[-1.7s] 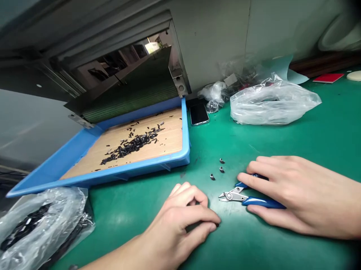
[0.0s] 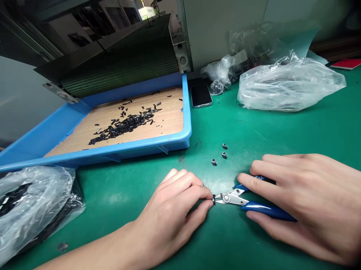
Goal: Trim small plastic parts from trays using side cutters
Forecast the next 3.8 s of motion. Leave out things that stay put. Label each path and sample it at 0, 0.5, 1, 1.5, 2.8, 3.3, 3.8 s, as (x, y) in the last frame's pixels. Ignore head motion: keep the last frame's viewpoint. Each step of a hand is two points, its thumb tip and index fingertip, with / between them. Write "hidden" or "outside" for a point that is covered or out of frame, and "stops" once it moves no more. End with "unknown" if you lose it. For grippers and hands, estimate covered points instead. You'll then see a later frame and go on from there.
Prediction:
blue-handled side cutters: (239, 200) (239, 202) (238, 203) (239, 198) hidden hidden (270, 138)
left hand: (206, 203)/(212, 204) (207, 202)/(212, 204) (206, 202)/(212, 205) (210, 202)/(213, 199) (242, 150)/(229, 152) unknown
right hand: (250, 215)/(242, 191) (246, 218)/(253, 201) (246, 218)/(250, 201) (249, 212)/(255, 200) unknown

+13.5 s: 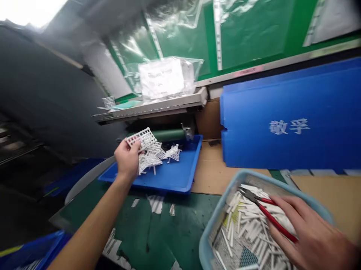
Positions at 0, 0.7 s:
white plastic lattice piece: (142, 140) (250, 186)
left hand: (144, 142)/(144, 141) (251, 182)/(249, 184)

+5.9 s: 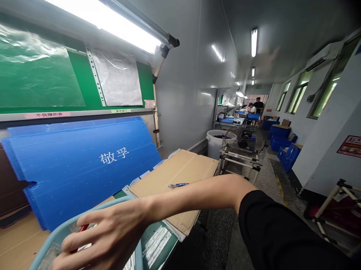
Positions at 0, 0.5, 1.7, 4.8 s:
red-handled side cutters: (82, 229) outside (87, 257) hidden
white plastic lattice piece: hidden outside (66, 257) hidden
right hand: outside outside/(101, 260) (86, 261)/(112, 260) unknown

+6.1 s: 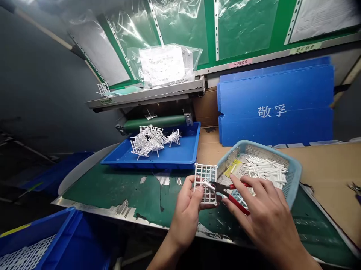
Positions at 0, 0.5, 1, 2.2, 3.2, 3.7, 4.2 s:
red-handled side cutters: (223, 189) (239, 205) (249, 212) (248, 178) (256, 173) (262, 182) (261, 181)
white plastic lattice piece: (205, 184) (225, 209) (233, 224) (239, 185) (246, 179) (251, 190) (251, 190)
left hand: (205, 185)/(206, 182) (222, 204)/(225, 208) (227, 199)/(232, 221) (234, 165)/(233, 171) (239, 158)/(238, 163) (244, 163)/(270, 175) (250, 175)/(268, 173)
right hand: (229, 198)/(230, 177) (246, 211)/(249, 188) (255, 226)/(249, 183) (250, 181)/(263, 173) (257, 177)/(271, 171) (266, 190)/(268, 167) (263, 190)/(272, 174)

